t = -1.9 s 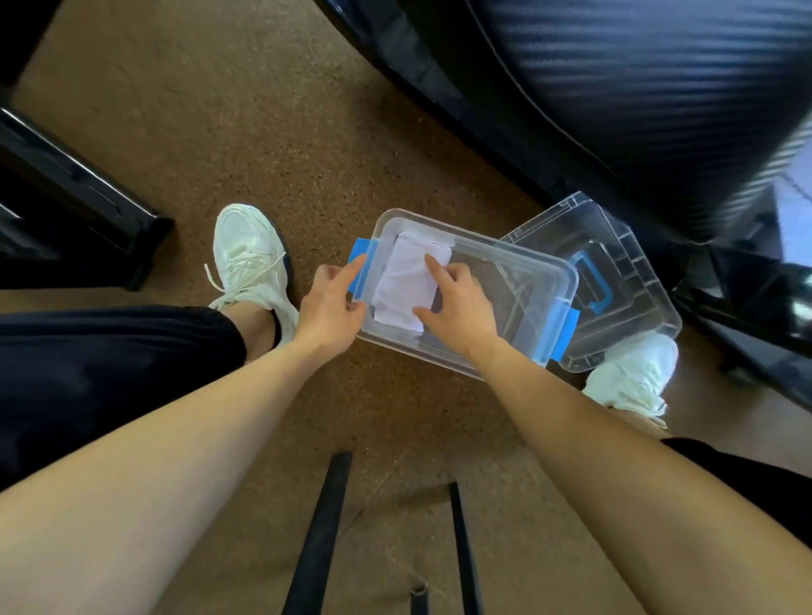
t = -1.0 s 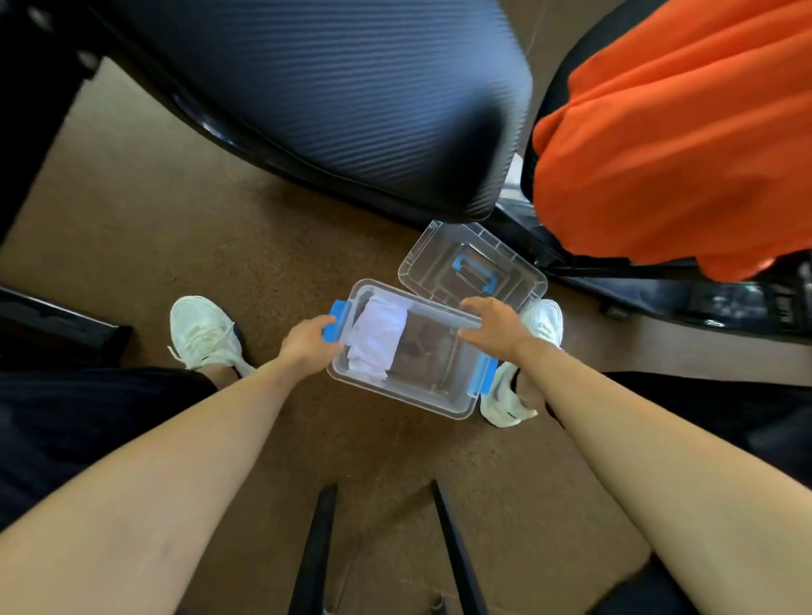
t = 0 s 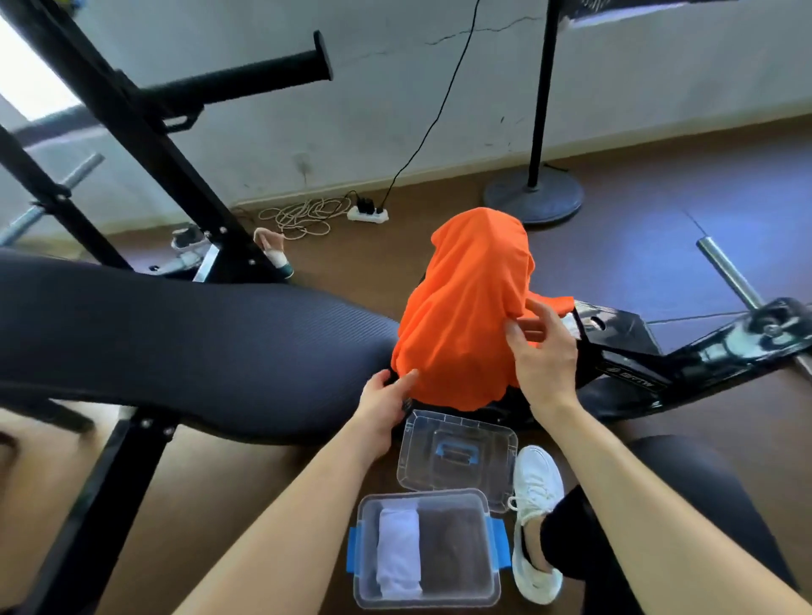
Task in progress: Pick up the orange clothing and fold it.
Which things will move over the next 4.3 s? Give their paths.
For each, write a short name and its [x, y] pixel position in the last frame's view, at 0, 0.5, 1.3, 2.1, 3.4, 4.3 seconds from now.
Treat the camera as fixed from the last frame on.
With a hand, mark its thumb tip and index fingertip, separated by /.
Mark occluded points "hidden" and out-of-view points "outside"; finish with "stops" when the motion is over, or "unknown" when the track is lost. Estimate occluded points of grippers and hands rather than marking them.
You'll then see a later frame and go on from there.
orange tank top: [469, 311] [462, 328] [346, 503] [391, 527] [372, 529] [379, 538]
left hand: [418, 371]/[399, 372] [360, 353]/[366, 361] [199, 515]/[227, 494] [267, 586]/[252, 553] [207, 569]/[212, 575] [237, 594]/[234, 573]
right hand: [507, 317]/[518, 300] [548, 307]/[551, 307] [370, 530]/[363, 513] [325, 504]/[330, 511] [447, 478]/[433, 478] [445, 446]/[453, 478]

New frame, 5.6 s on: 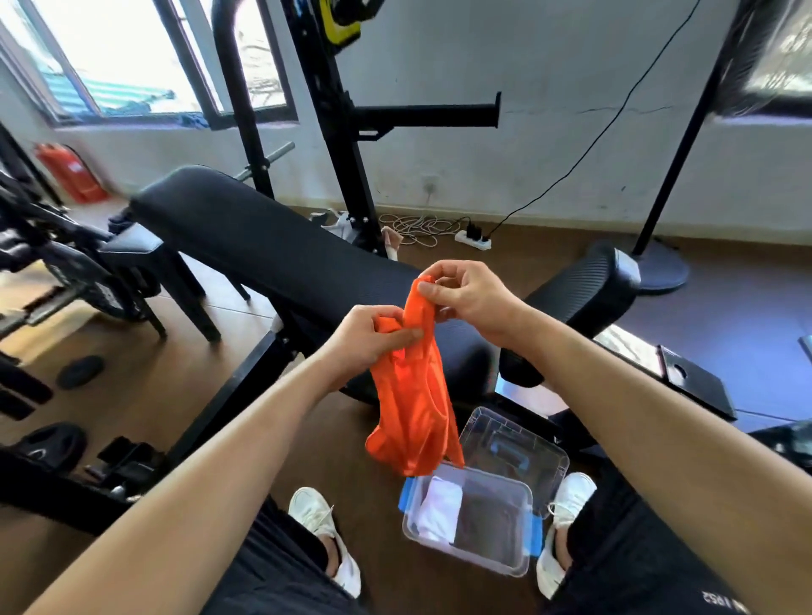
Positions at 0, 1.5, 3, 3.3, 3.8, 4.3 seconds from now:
orange tank top: [414, 387] [421, 378] [427, 370] [426, 373] [416, 359] [429, 360]
left hand: [421, 332]/[418, 328] [323, 349]/[329, 359] [302, 290]/[308, 287] [299, 286]/[305, 280] [362, 215]/[374, 213] [412, 235]/[408, 213]
right hand: [419, 288]/[417, 288] [474, 242]/[483, 245] [521, 254]/[522, 251] [528, 269]/[523, 261] [474, 202]/[460, 194] [425, 241]/[410, 218]

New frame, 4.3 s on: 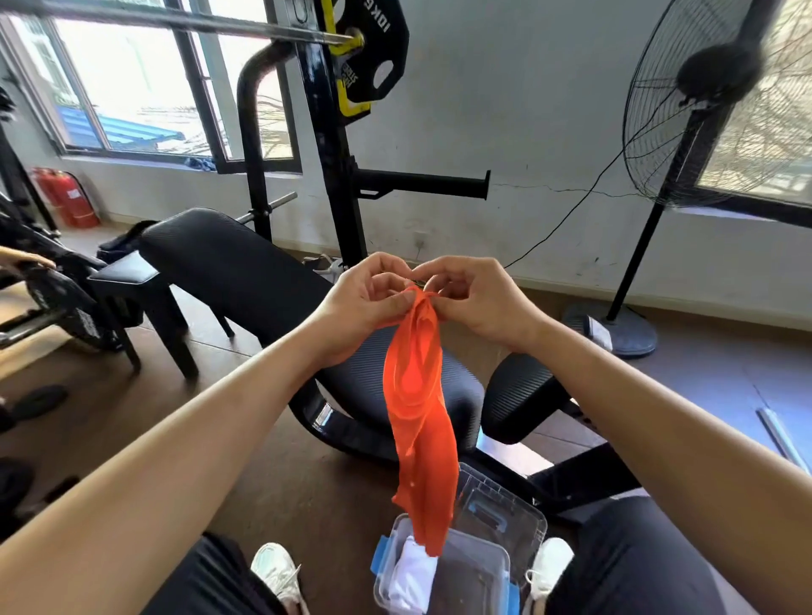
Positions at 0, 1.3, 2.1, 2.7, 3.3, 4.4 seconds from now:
orange tank top: [421, 412] [434, 391] [441, 435] [492, 406] [434, 428] [468, 378]
left hand: [414, 297]/[411, 277] [375, 301]/[382, 306] [404, 351]/[401, 336] [461, 370]/[456, 370] [464, 383]/[465, 342] [507, 408]/[449, 356]
right hand: [424, 303]/[413, 282] [476, 297]/[463, 294] [482, 302]/[439, 300] [564, 300]/[521, 295] [497, 300]/[495, 285] [492, 274]/[499, 247]

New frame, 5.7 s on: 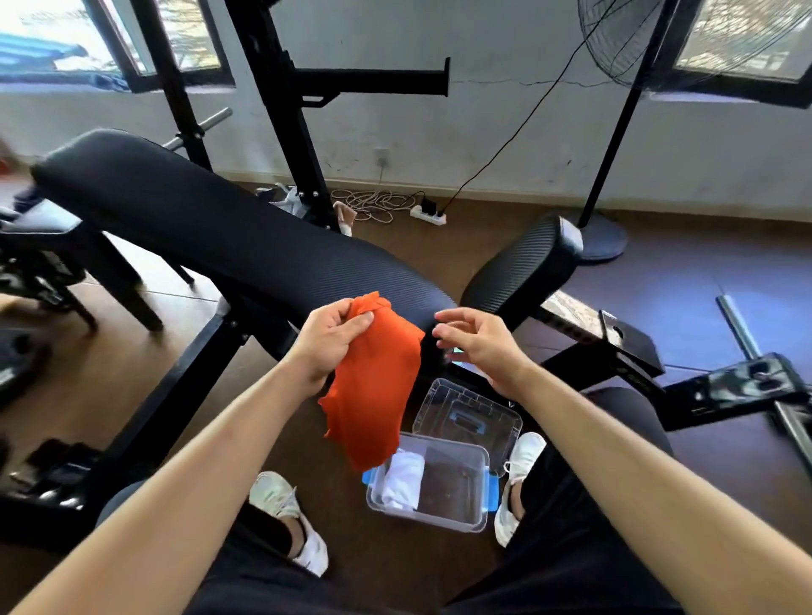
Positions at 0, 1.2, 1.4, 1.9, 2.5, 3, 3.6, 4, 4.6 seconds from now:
orange tank top: [373, 378] [430, 402] [427, 393] [417, 393] [443, 382] [457, 397] [391, 456] [397, 458] [425, 432]
left hand: [370, 316]/[380, 310] [407, 378]/[403, 342] [422, 377]/[414, 346] [429, 333]/[416, 345] [437, 426]/[418, 409] [419, 436]/[418, 403] [395, 439]/[416, 414] [380, 416]/[384, 396] [422, 444]/[411, 384]
right hand: [437, 332]/[435, 323] [446, 359]/[441, 337] [442, 339]/[436, 322] [425, 362]/[407, 317] [458, 323]/[453, 316] [513, 311]/[516, 310] [422, 448]/[403, 386] [413, 448]/[395, 386] [429, 418]/[419, 374]

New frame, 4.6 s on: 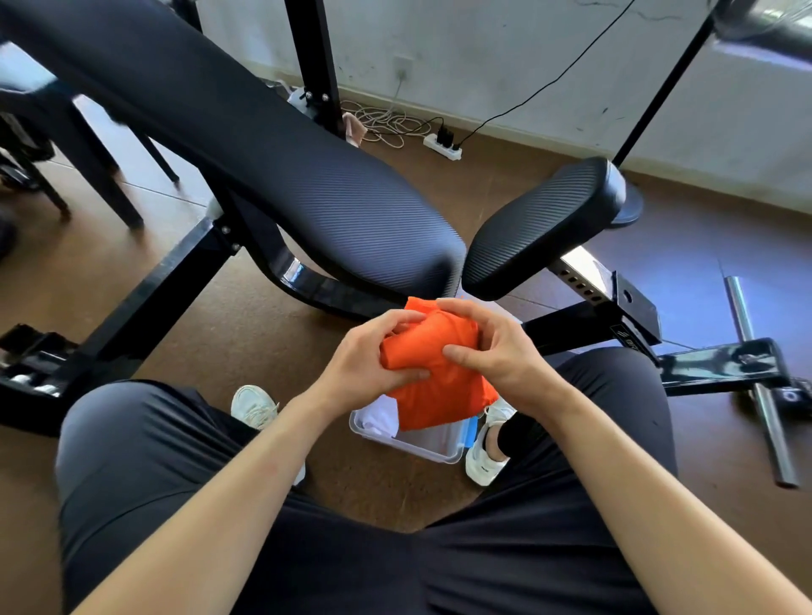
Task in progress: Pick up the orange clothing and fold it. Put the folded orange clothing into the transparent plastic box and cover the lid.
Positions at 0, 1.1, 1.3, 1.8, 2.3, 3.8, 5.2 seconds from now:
transparent plastic box with blue latches: [411, 431] [411, 431] [411, 431] [411, 431] [411, 431] [413, 418] [397, 416]
orange tank top: [435, 365] [433, 359] [424, 357] [415, 384] [434, 375] [413, 408] [403, 399]
left hand: [429, 377]/[426, 316] [412, 367]/[406, 344] [404, 345]/[407, 325] [414, 351]/[426, 341] [436, 366]/[428, 318] [366, 390]/[355, 373] [347, 394]/[343, 388]
right hand: [442, 352]/[437, 306] [461, 327]/[474, 290] [459, 334]/[476, 292] [405, 373]/[418, 315] [429, 352]/[448, 322] [419, 419]/[414, 399] [434, 351]/[434, 350]

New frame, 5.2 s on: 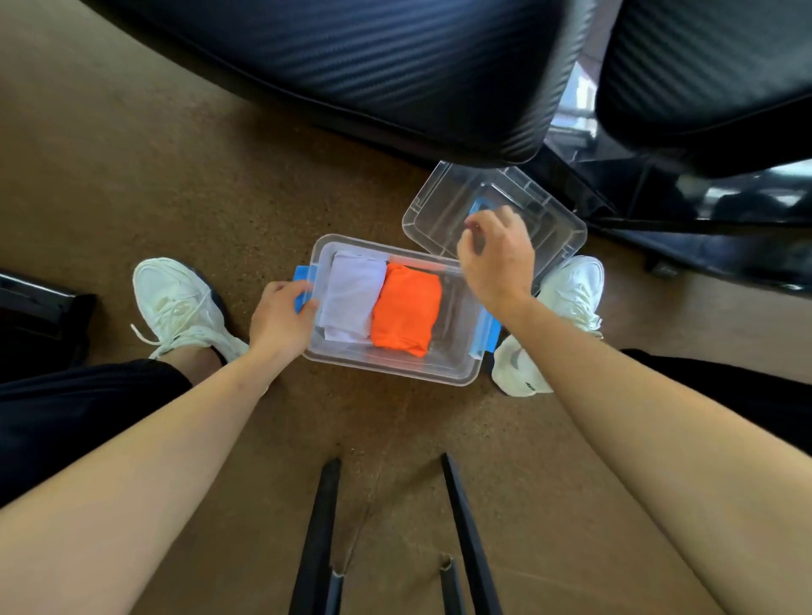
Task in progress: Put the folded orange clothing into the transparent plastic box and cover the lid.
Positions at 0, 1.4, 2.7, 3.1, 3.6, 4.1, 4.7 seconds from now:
transparent plastic box with blue latches: [397, 311] [405, 313] [401, 304] [369, 269] [374, 271] stops
transparent lid with blue handle: [494, 223] [425, 252] [403, 299] [369, 264] [375, 267] stops
left hand: [312, 299]/[306, 280] [313, 290]/[316, 278] [320, 290]/[308, 274] [291, 293]/[275, 282] [294, 293]/[260, 273] [298, 284]/[284, 275] [302, 301]/[282, 275]
right hand: [471, 232]/[470, 227] [463, 285]/[468, 272] [472, 325]/[489, 316] [450, 287]/[461, 245] [457, 294]/[466, 283] [467, 286]/[474, 291] [462, 281]/[475, 255]

